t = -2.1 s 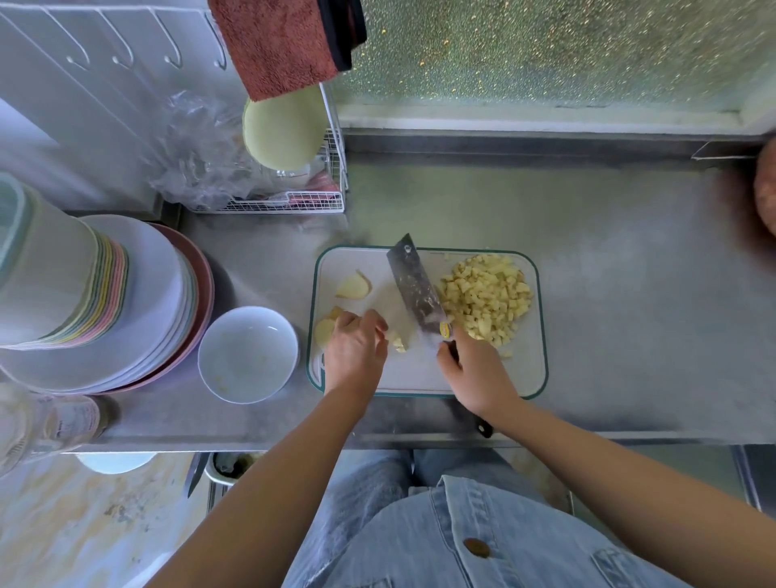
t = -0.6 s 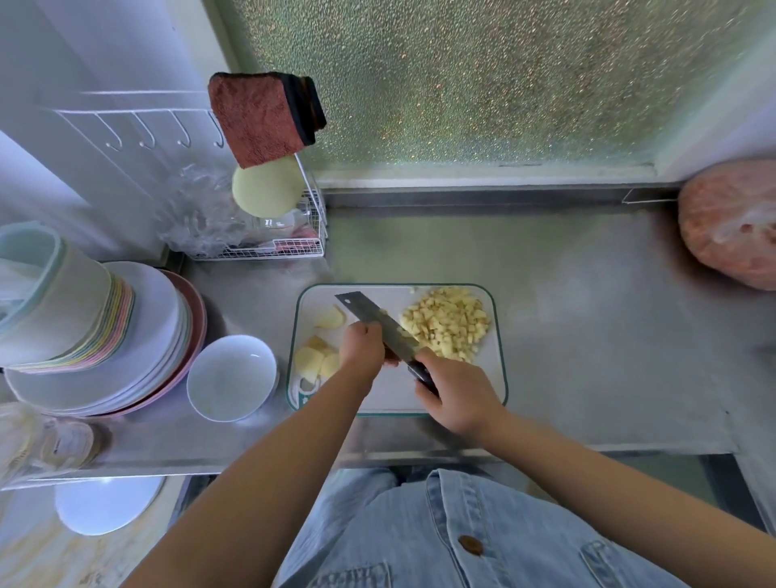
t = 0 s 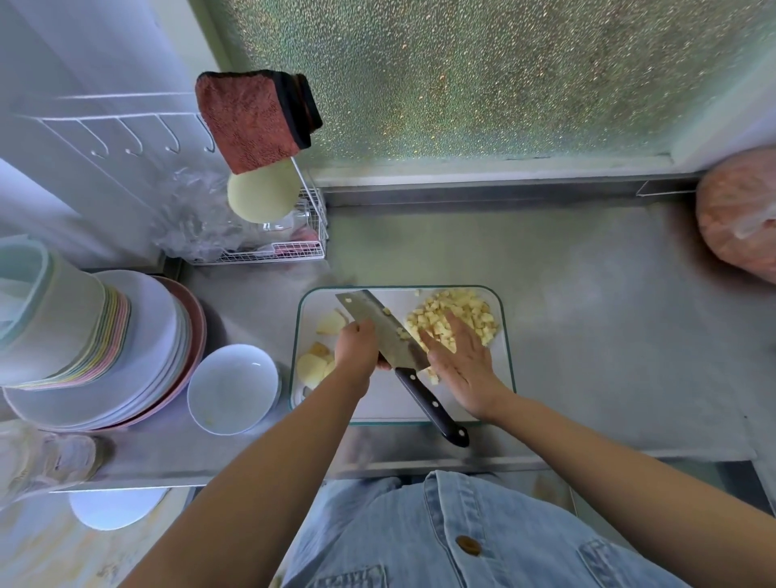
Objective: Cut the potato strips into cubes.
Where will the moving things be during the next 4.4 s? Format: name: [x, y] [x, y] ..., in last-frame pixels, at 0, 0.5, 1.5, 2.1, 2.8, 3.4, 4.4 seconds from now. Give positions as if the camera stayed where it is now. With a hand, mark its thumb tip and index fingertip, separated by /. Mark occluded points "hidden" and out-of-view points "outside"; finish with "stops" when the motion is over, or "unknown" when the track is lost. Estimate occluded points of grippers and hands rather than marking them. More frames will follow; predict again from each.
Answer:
cleaver with black handle: [398, 349] [398, 348] [401, 351] [389, 333] [393, 340] [395, 341] [401, 337]
small potato wedge slice: [331, 324] [331, 324] [331, 324] [331, 324] [331, 324] [331, 324] [357, 324]
squarish potato slice: [332, 377] [332, 377] [332, 377] [332, 377] [332, 377] [372, 363] [372, 360]
left hand: [364, 328]/[382, 335] [373, 328]/[385, 338] [384, 324]/[393, 341] [356, 318]/[375, 326] [297, 380]/[303, 354] [362, 355]/[368, 349] [350, 322]/[354, 327]
right hand: [432, 350]/[418, 326] [418, 344]/[411, 322] [410, 333]/[400, 310] [407, 364]/[396, 335] [412, 366]/[416, 368] [416, 366]/[421, 370] [420, 365]/[427, 370]

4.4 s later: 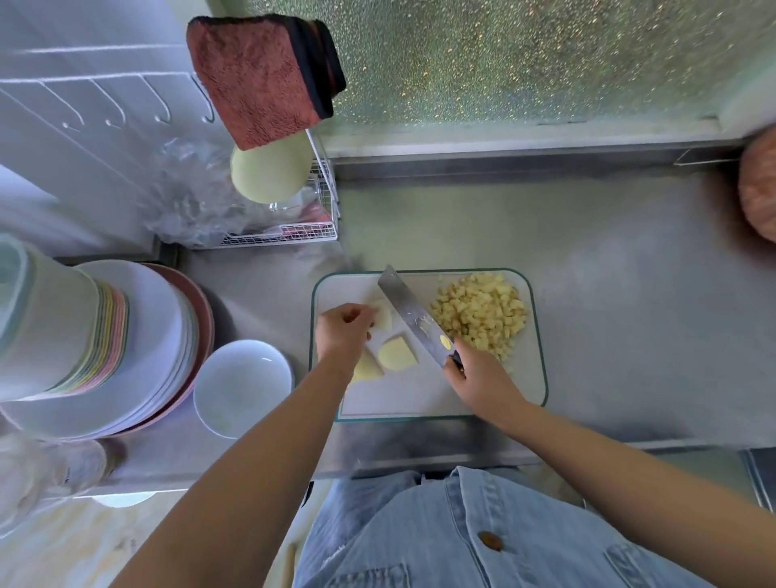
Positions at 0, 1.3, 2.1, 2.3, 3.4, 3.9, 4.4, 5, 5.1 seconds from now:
cleaver with black handle: [428, 330] [426, 332] [437, 340] [430, 344] [423, 346] [419, 339] [413, 349] stops
squarish potato slice: [396, 354] [414, 364] [419, 358] [418, 357] [416, 366] [416, 369] stops
left hand: [371, 313]/[376, 318] [392, 361]/[416, 337] [403, 366]/[403, 341] [408, 362]/[400, 350] [402, 360]/[399, 352] [401, 361]/[400, 355] [396, 366]/[400, 365] [397, 369]/[398, 374] [396, 372]/[401, 378]
right hand: [448, 358]/[459, 366] [452, 366]/[467, 379] [471, 375]/[481, 382] [465, 376]/[471, 381] [453, 376]/[452, 375] [446, 369]/[447, 373] [445, 382]/[444, 379] stops

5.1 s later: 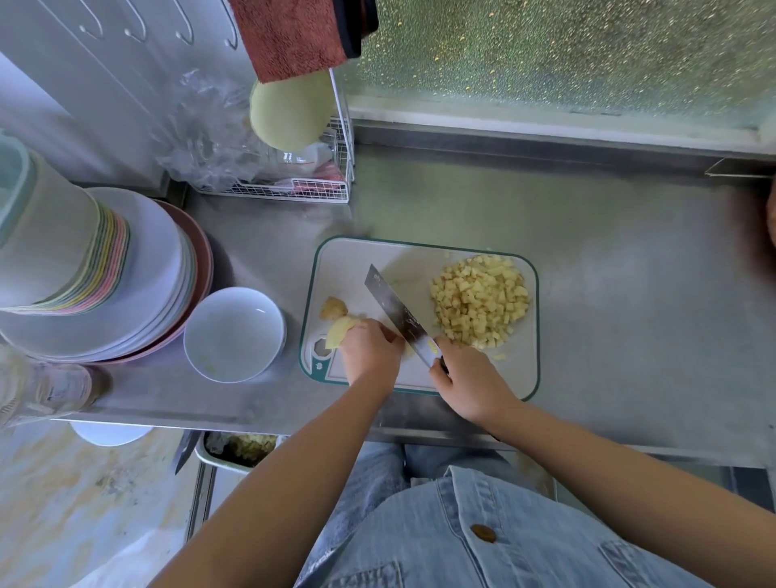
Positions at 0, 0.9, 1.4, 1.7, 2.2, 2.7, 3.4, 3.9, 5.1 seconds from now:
cleaver with black handle: [407, 324] [458, 290] [442, 301] [424, 311] [415, 317] [420, 313] [413, 318] [402, 321] [392, 320]
left hand: [389, 341]/[394, 348] [390, 334]/[429, 311] [403, 341]/[403, 322] [404, 349]/[394, 329] [389, 369]/[395, 357] [396, 354]/[395, 342] [394, 351]/[395, 346] [387, 359]/[386, 352] [380, 352]/[377, 347]
right hand: [435, 357]/[434, 354] [470, 326]/[475, 338] [458, 338]/[465, 348] [447, 350]/[454, 363] [437, 357]/[439, 362] [441, 351]/[443, 357] [432, 356]/[432, 344] [427, 360]/[428, 358] [415, 359]/[416, 355]

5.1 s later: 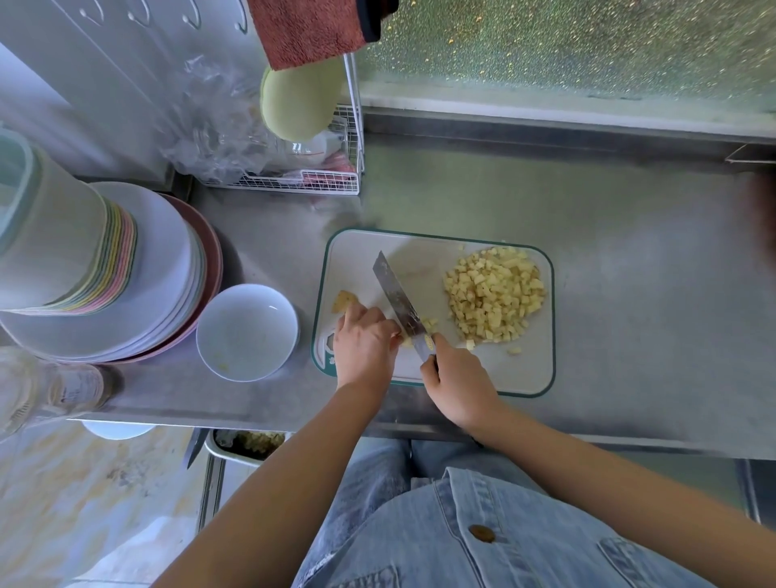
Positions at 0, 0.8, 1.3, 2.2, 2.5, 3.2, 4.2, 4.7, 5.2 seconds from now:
cleaver with black handle: [406, 315] [402, 315] [422, 309] [437, 324] [436, 321] [445, 307] stops
rounded potato slice: [360, 329] [360, 329] [360, 329] [360, 329] [360, 329] [383, 334] [382, 323] [380, 322] [388, 322]
left hand: [394, 348]/[391, 343] [392, 349]/[386, 346] [387, 339]/[389, 340] [353, 333]/[342, 313] [360, 319]/[335, 307] [380, 330]/[373, 318] [355, 344]/[370, 331] [375, 324]/[370, 304] [376, 335]/[376, 323]
right hand: [431, 355]/[432, 351] [426, 356]/[427, 354] [443, 345]/[441, 340] [455, 355]/[463, 370] [457, 354]/[469, 368] [462, 339]/[467, 350] stops

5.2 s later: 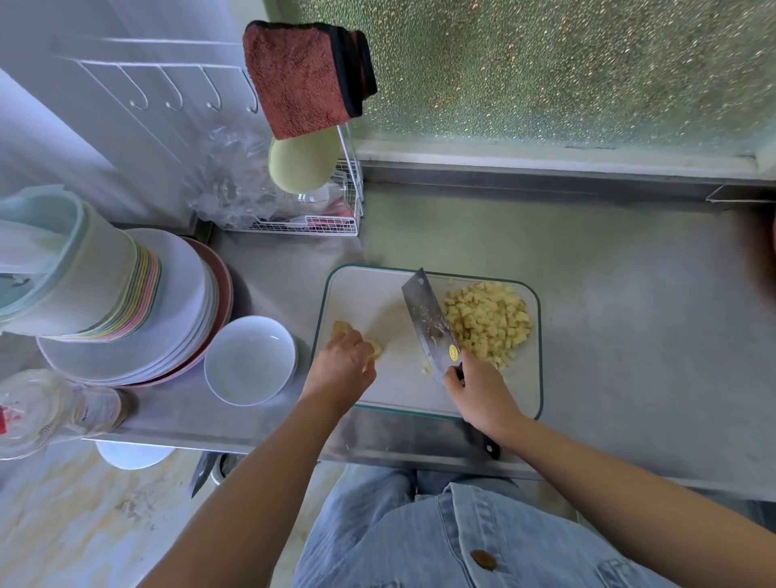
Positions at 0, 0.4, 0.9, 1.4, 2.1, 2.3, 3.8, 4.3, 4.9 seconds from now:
cleaver with black handle: [435, 336] [434, 336] [436, 335] [431, 341] [433, 347] [435, 343] [419, 345] [410, 340] [406, 339]
left hand: [369, 364]/[369, 353] [365, 343]/[382, 336] [364, 345]/[373, 329] [384, 367]/[370, 330] [375, 366]/[374, 346] [368, 361]/[374, 339] [394, 324]/[410, 339] [377, 321]/[390, 333] [354, 349]/[350, 341]
right hand: [451, 367]/[458, 379] [453, 367]/[460, 375] [453, 366]/[461, 376] [454, 376]/[466, 388] [452, 382]/[464, 393] [455, 379]/[466, 392] [439, 348]/[425, 322] [410, 363]/[415, 321] [429, 376]/[429, 375]

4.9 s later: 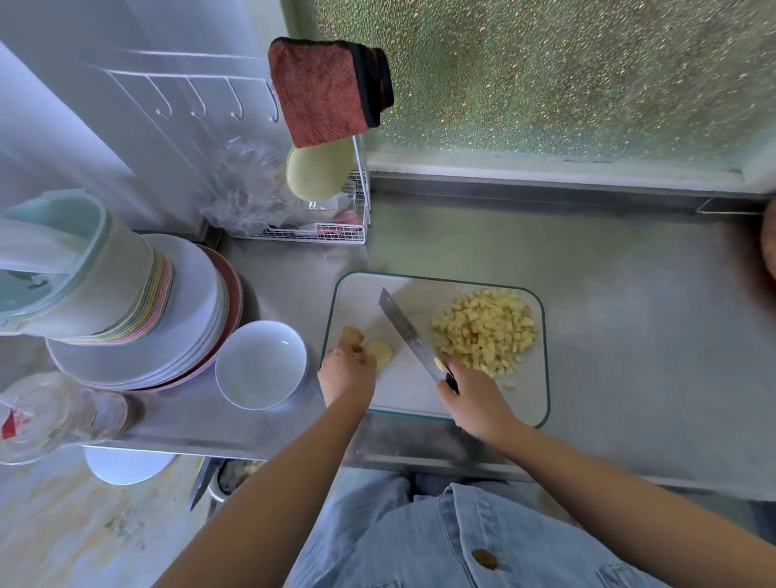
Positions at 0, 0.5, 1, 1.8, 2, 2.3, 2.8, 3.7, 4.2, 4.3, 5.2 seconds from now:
cleaver with black handle: [416, 343] [417, 347] [413, 343] [409, 340] [408, 343] [405, 342] [403, 341] [402, 337] [401, 328] stops
rounded potato slice: [378, 354] [397, 354] [397, 352] [394, 353] [395, 354] [394, 354] [394, 354] [394, 357] [393, 358] [393, 357] [391, 364]
left hand: [364, 353]/[360, 345] [386, 351]/[384, 349] [388, 353]/[388, 348] [388, 357]/[390, 350] [390, 352]/[389, 350] [392, 351]/[390, 350] [388, 354]/[386, 349] [389, 357]/[388, 356] [388, 357]/[388, 353] [387, 357]/[386, 352] [384, 357]/[386, 360]
right hand: [439, 379]/[439, 378] [440, 378]/[453, 390] [433, 369]/[442, 378] [429, 366]/[437, 377] [426, 368]/[433, 378] [423, 371]/[426, 376] [424, 366]/[425, 373] [422, 361]/[430, 371] [411, 352]/[419, 365] stops

